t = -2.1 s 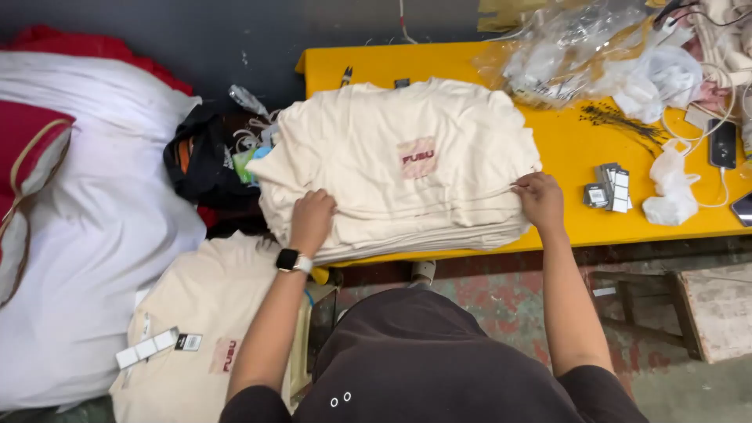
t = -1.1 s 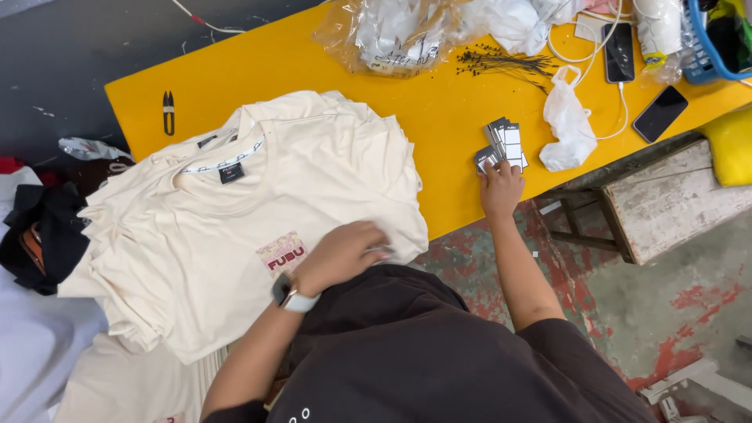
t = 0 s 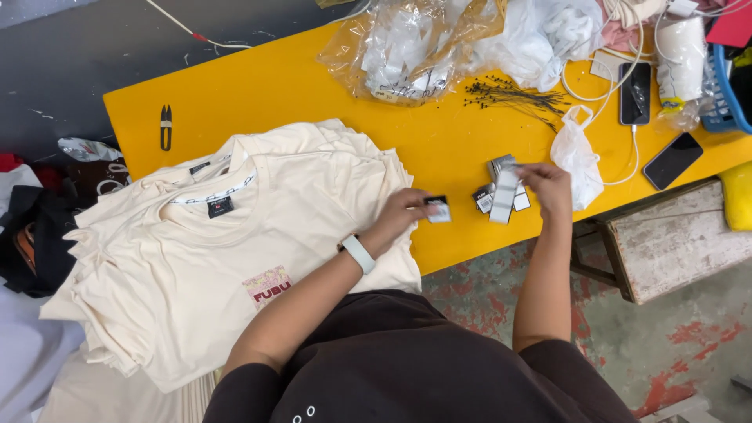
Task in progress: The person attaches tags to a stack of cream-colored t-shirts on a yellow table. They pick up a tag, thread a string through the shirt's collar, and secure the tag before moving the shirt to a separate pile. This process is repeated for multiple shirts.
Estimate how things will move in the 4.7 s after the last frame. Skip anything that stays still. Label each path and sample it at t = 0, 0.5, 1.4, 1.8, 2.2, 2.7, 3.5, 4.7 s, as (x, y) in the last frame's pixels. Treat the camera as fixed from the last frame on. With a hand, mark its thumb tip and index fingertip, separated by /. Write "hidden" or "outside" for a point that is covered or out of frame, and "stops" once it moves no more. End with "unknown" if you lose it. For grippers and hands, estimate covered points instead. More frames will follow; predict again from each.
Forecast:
small black barcode tag: (437, 209) (418, 199) (417, 200) (415, 201) (465, 213) (394, 238) (261, 246) (255, 245)
long white sticker tag: (504, 194) (412, 226) (418, 227) (416, 229) (459, 219) (386, 267) (259, 276) (256, 267)
thin black tag string: hidden hidden (550, 107) (552, 109) hidden hidden (232, 258) (225, 189)
left hand: (438, 209)/(433, 204) (417, 198)/(413, 179) (418, 202)/(412, 187) (415, 205)/(411, 189) (456, 217)/(470, 210) (388, 249)/(389, 225) (236, 261)/(224, 248) (227, 256)/(217, 243)
right hand: (511, 172)/(516, 169) (537, 119)/(546, 112) (545, 114)/(548, 111) (543, 119)/(552, 108) (510, 190)/(498, 173) (418, 184)/(412, 180) (236, 255)/(232, 258) (229, 188)/(231, 184)

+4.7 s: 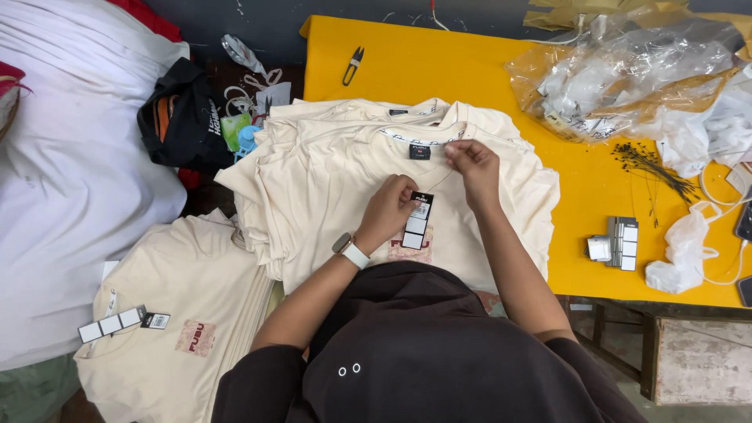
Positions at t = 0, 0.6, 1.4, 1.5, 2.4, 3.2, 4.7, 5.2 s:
small black barcode tag: (421, 206) (440, 168) (440, 168) (440, 168) (440, 168) (440, 168) (440, 168) (435, 196)
long white sticker tag: (415, 226) (418, 222) (418, 222) (418, 222) (418, 222) (418, 222) (418, 222) (393, 193)
thin black tag string: (441, 147) hidden hidden hidden hidden hidden hidden (480, 194)
left hand: (416, 205)/(415, 190) (389, 130)/(394, 123) (378, 122)/(384, 111) (378, 122)/(391, 109) (412, 126)/(406, 113) (375, 123)/(386, 110) (401, 155)/(399, 140) (460, 205)/(469, 198)
right hand: (447, 147)/(449, 144) (472, 150)/(480, 142) (433, 149)/(435, 145) (435, 139)/(436, 138) (457, 160)/(479, 112) (409, 171)/(403, 153) (476, 201)/(477, 200) (497, 191)/(514, 183)

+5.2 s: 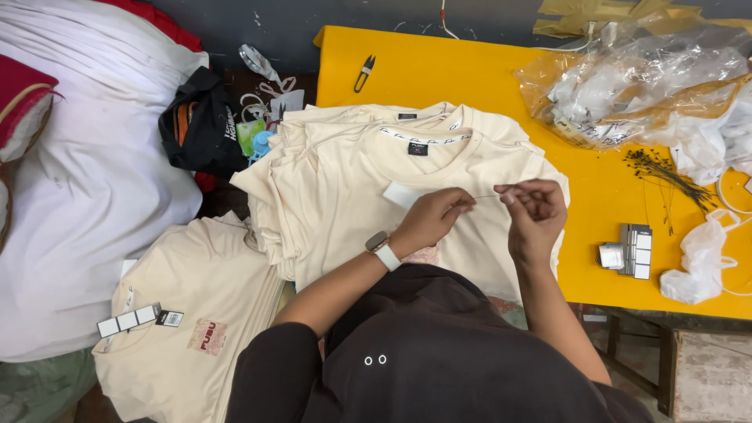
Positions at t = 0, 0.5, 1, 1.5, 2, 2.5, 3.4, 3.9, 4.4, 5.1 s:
small black barcode tag: (442, 195) (439, 214) (434, 220) (434, 220) (436, 221) (436, 221) (420, 183) (418, 183) (417, 188) (415, 195)
long white sticker tag: (402, 195) (425, 210) (414, 231) (414, 231) (411, 237) (410, 238) (413, 208) (413, 207) (403, 208) (403, 208)
thin black tag string: (488, 196) (467, 138) (430, 148) (425, 152) (403, 149) (392, 148) (411, 163) (411, 172) hidden hidden
left hand: (467, 208)/(476, 201) (435, 221)/(432, 200) (413, 164)/(418, 148) (414, 155)/(418, 153) (425, 215)/(435, 214) (433, 212)/(432, 216) (404, 165)/(405, 166) (405, 169)/(407, 170) (404, 149)/(410, 128) (402, 166)/(401, 145)
right hand: (504, 193)/(521, 186) (483, 134)/(489, 126) (442, 162)/(442, 148) (430, 163)/(429, 143) (432, 163)/(432, 149) (395, 152)/(396, 149) (418, 158)/(418, 160) (416, 162)/(415, 167) (413, 185)/(413, 167) (420, 184)/(418, 171)

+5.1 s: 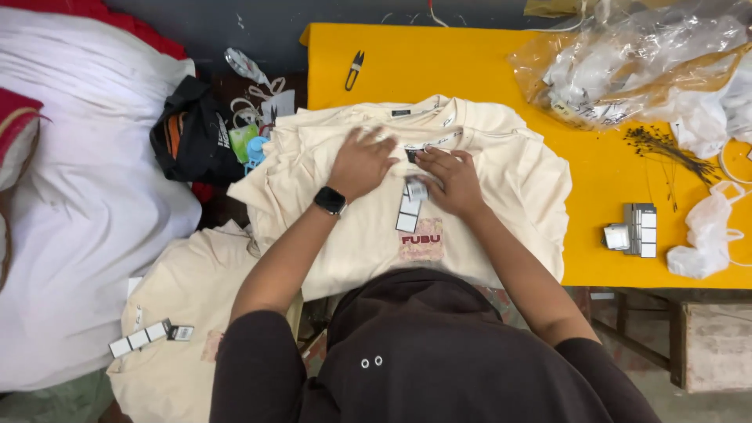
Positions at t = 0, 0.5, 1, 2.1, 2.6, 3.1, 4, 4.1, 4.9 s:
cream FUBU t-shirt: (417, 211) (416, 207) (416, 214) (457, 272) (350, 360) (301, 370) (139, 344) (178, 325) (194, 305)
left hand: (399, 160)/(396, 139) (375, 145)/(378, 125) (270, 202)/(267, 177) (255, 403)/(231, 398) outside outside outside outside (337, 312)/(334, 302)
right hand: (418, 177)/(415, 164) (397, 150)/(421, 122) (562, 210)/(573, 221) (670, 256)/(689, 252) (492, 266)/(483, 248) (395, 288)/(380, 286) (199, 278)/(182, 293) (236, 276)/(223, 282) (400, 319)/(398, 311)

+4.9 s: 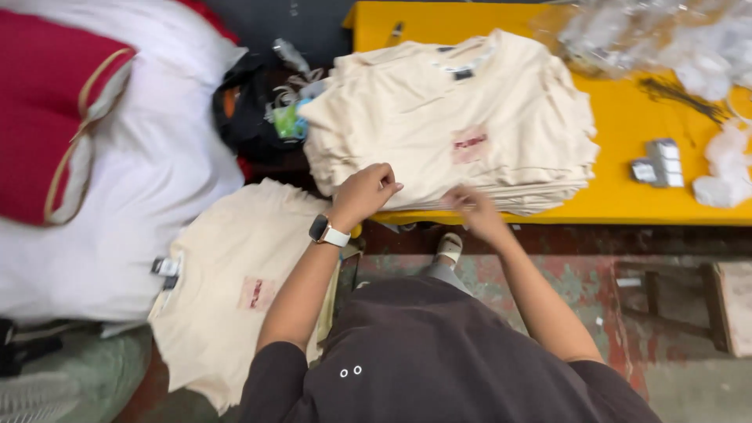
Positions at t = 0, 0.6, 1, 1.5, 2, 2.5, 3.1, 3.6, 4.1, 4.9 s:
cream FUBU t-shirt: (458, 123) (459, 145) (461, 138) stops
small black barcode tag: (643, 172) (643, 172) (645, 164) (640, 123) (626, 125) (668, 127) (668, 94) (694, 95) (629, 86) (574, 53)
long white sticker tag: (670, 163) (670, 163) (670, 163) (670, 163) (677, 160) (675, 149) (638, 126) (668, 115) (601, 123) hidden
thin black tag string: hidden hidden hidden hidden hidden hidden (702, 121) (681, 101) (625, 98) (560, 75)
left hand: (394, 198)/(389, 193) (371, 203)/(368, 204) (553, 180)/(552, 173) (638, 120)/(637, 124) (623, 123)/(613, 127) (662, 127)/(651, 131) (656, 105)/(654, 92) (673, 110)/(680, 108) (613, 97)/(609, 79) (550, 77)/(555, 73)
right hand: (451, 208)/(447, 204) (599, 186)/(597, 184) (633, 175)/(643, 167) (668, 132)/(670, 132) (675, 145)/(686, 144) (686, 127)/(684, 124) (712, 129)/(713, 128) (678, 99)/(684, 87) (644, 75)/(646, 70) (560, 78)/(567, 71)

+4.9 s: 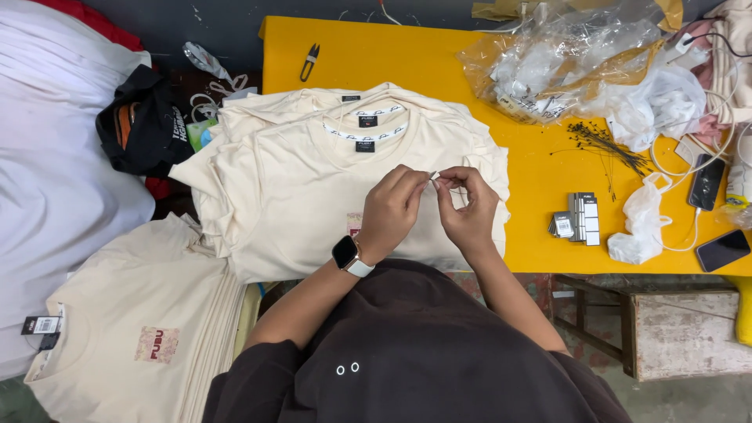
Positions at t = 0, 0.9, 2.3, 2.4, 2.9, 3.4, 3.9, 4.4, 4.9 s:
small black barcode tag: (432, 177) hidden (348, 165) (348, 165) (348, 165) (348, 165) (340, 164) (332, 163) (325, 162)
long white sticker tag: hidden (321, 189) (359, 207) (359, 207) (359, 207) (359, 207) (359, 235) (360, 233) (356, 192)
thin black tag string: (436, 179) (382, 184) (379, 131) (381, 143) (375, 152) (380, 159) (346, 140) (348, 140) (352, 151)
left hand: (423, 181)/(428, 178) (377, 190)/(381, 191) (364, 150)/(366, 146) (364, 149)/(365, 146) (364, 149)/(365, 147) (367, 177)/(374, 176) (389, 204)/(395, 206) (389, 203)/(392, 205) (346, 156)/(344, 151)
right hand: (437, 180)/(442, 176) (385, 189)/(377, 180) (384, 135)/(387, 134) (389, 143)/(389, 141) (380, 151)/(379, 146) (385, 165)/(388, 145) (352, 144)/(352, 140) (351, 141)/(348, 138) (354, 147)/(355, 147)

